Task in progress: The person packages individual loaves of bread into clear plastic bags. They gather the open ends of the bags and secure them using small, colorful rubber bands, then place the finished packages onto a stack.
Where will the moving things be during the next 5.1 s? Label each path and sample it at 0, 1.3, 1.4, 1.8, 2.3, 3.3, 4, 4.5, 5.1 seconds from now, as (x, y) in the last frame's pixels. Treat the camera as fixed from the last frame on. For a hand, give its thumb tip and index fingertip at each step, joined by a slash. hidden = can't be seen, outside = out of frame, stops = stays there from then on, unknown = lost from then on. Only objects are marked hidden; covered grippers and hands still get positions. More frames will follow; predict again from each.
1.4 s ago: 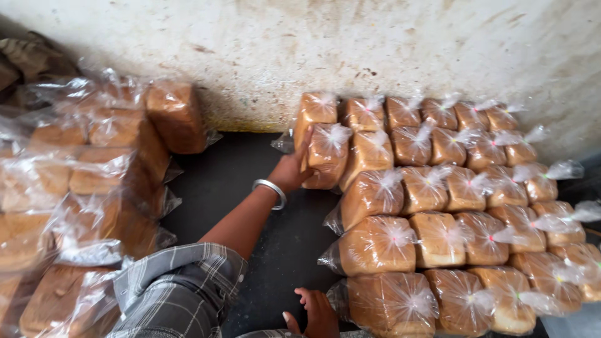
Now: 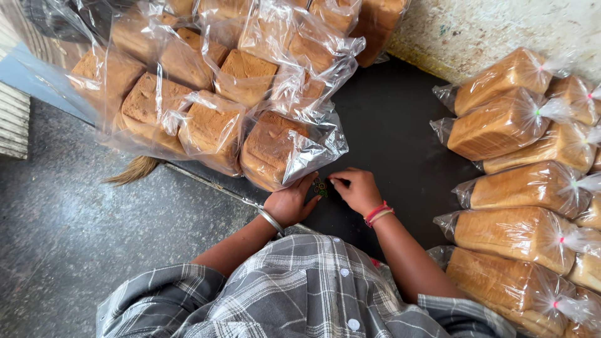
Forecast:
bread loaf in clear plastic bag: (377, 28) (377, 28) (377, 28) (377, 28) (377, 28) (413, 176) (435, 236) (430, 234) (426, 237)
pink rubber band: hidden (380, 212) (378, 211) (363, 190) hidden hidden outside hidden hidden
left hand: (319, 199)/(314, 171) (377, 194)/(374, 189) (370, 185)/(366, 182) (356, 178)/(353, 181) (347, 187)/(340, 198) (373, 183)/(367, 168) (439, 192)/(468, 160) (433, 193)/(464, 163) (402, 202)/(404, 190)
right hand: (335, 181)/(332, 177) (391, 250)/(383, 245) (396, 256)/(383, 246) (400, 207)/(368, 216) (406, 20)/(411, 9) (457, 202)/(468, 180) outside/(564, 317) (449, 284)/(432, 245) (502, 291)/(501, 255)

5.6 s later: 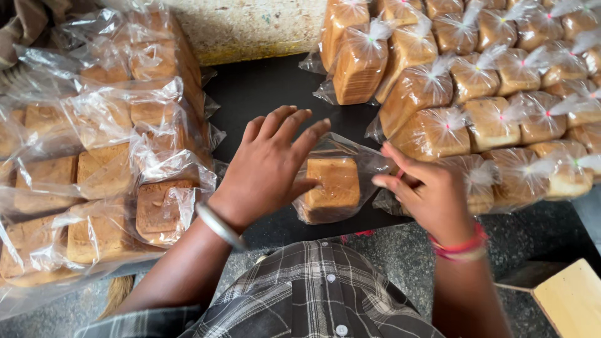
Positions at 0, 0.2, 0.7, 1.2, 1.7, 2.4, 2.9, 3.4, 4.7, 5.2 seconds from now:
bread loaf in clear plastic bag: (332, 187) (335, 192) (343, 202) (336, 207) (334, 207) (340, 216) (330, 215) (330, 210) stops
pink rubber band: (399, 175) (429, 172) (414, 195) (410, 201) (400, 205) (373, 183) hidden hidden hidden hidden
left hand: (313, 181)/(321, 125) (307, 158)/(306, 148) (332, 161)/(333, 132) (336, 172)/(334, 152) (338, 174)/(336, 167) (344, 185)/(347, 163) (352, 175)/(347, 172) (329, 171)/(324, 167) (328, 181)/(329, 174) (325, 176)/(329, 165)
right hand: (380, 181)/(384, 145) (415, 159)/(423, 131) (403, 191)/(402, 163) (398, 200)/(394, 174) (384, 206)/(384, 177) (370, 173)/(363, 162) (349, 179)/(345, 177) (348, 176)/(341, 172) (342, 179)/(339, 176) (337, 178)/(335, 175)

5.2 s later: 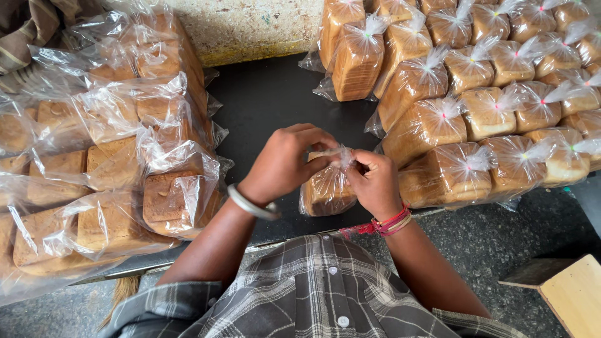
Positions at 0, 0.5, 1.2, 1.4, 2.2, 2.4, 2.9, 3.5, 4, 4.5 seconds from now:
bread loaf in clear plastic bag: (329, 188) (331, 189) (327, 193) (330, 191) (327, 195) (324, 196) (317, 190) (328, 179) (313, 184) (319, 185)
left hand: (328, 160)/(331, 150) (327, 172)/(328, 149) (342, 181)/(324, 158) (352, 175)/(322, 155) (342, 164)/(333, 155) (343, 173)/(340, 148) (323, 150)/(341, 137) (306, 236)/(273, 223) (299, 170)/(301, 131) (312, 163)/(322, 155)
right hand: (340, 166)/(337, 163) (347, 165)/(343, 160) (351, 172)/(345, 175) (352, 160)/(358, 177) (336, 178)/(334, 168) (337, 174)/(334, 171) (339, 179)/(328, 153) (354, 163)/(342, 160) (338, 179)/(328, 176) (340, 174)/(343, 168)

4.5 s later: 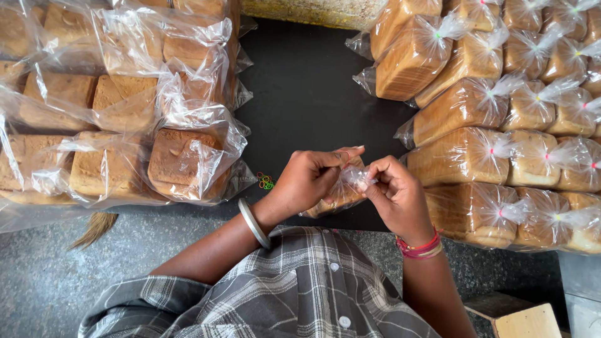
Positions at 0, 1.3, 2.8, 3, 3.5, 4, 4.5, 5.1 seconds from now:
bread loaf in clear plastic bag: (338, 188) (341, 188) (321, 192) (325, 193) (325, 192) (340, 187) (343, 188) (332, 189)
left hand: (340, 164)/(353, 159) (355, 190)/(358, 157) (345, 212)/(351, 179) (332, 207)/(330, 189) (330, 162)/(351, 154) (361, 190)/(374, 149) (359, 190)/(376, 154) (362, 181)/(372, 157)
right hand: (363, 184)/(369, 179) (357, 192)/(356, 174) (340, 189)/(337, 155) (342, 187)/(334, 180) (357, 174)/(354, 159) (391, 183)/(411, 149) (375, 191)/(386, 171) (376, 194)/(381, 187)

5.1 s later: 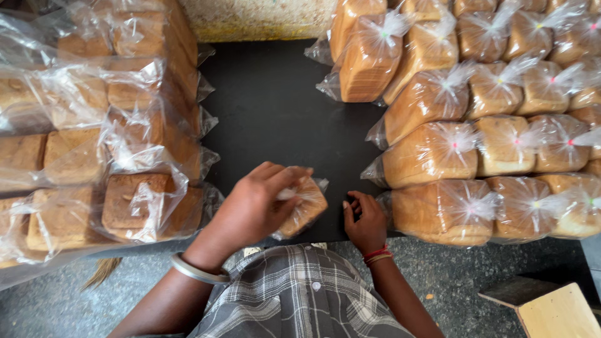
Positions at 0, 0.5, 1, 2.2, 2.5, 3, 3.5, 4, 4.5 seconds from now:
bread loaf in clear plastic bag: (300, 205) (355, 137) (370, 97) stops
left hand: (298, 201)/(305, 176) (390, 106)/(399, 95) (358, 117)/(354, 87) (229, 214)/(204, 189) (230, 216)/(202, 192) (239, 218)/(207, 188) (243, 221)/(209, 188) (247, 222)/(213, 193) (243, 220)/(212, 195)
right hand: (346, 203)/(350, 195) (359, 204)/(362, 200) (355, 202)/(354, 200) (316, 209)/(323, 188) (311, 213)/(322, 188) (313, 214)/(325, 190) (312, 218)/(328, 195) (314, 218)/(330, 194) (320, 211)/(330, 198)

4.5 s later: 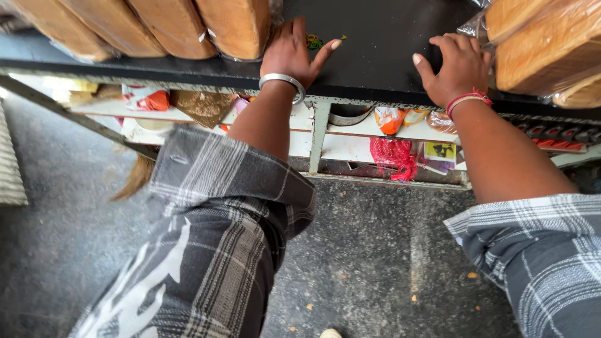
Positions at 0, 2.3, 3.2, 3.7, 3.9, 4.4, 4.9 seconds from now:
left hand: (337, 44)/(300, 22) (245, 184)/(251, 133) (277, 50)/outside (312, 72)/outside (313, 76)/outside (320, 87)/(300, 5) (252, 172)/(187, 50)
right hand: (420, 62)/(434, 46) (470, 191)/(464, 145) (335, 52)/outside (374, 76)/(390, 18) (373, 79)/(389, 21) (377, 91)/(396, 34) (421, 150)/(445, 49)

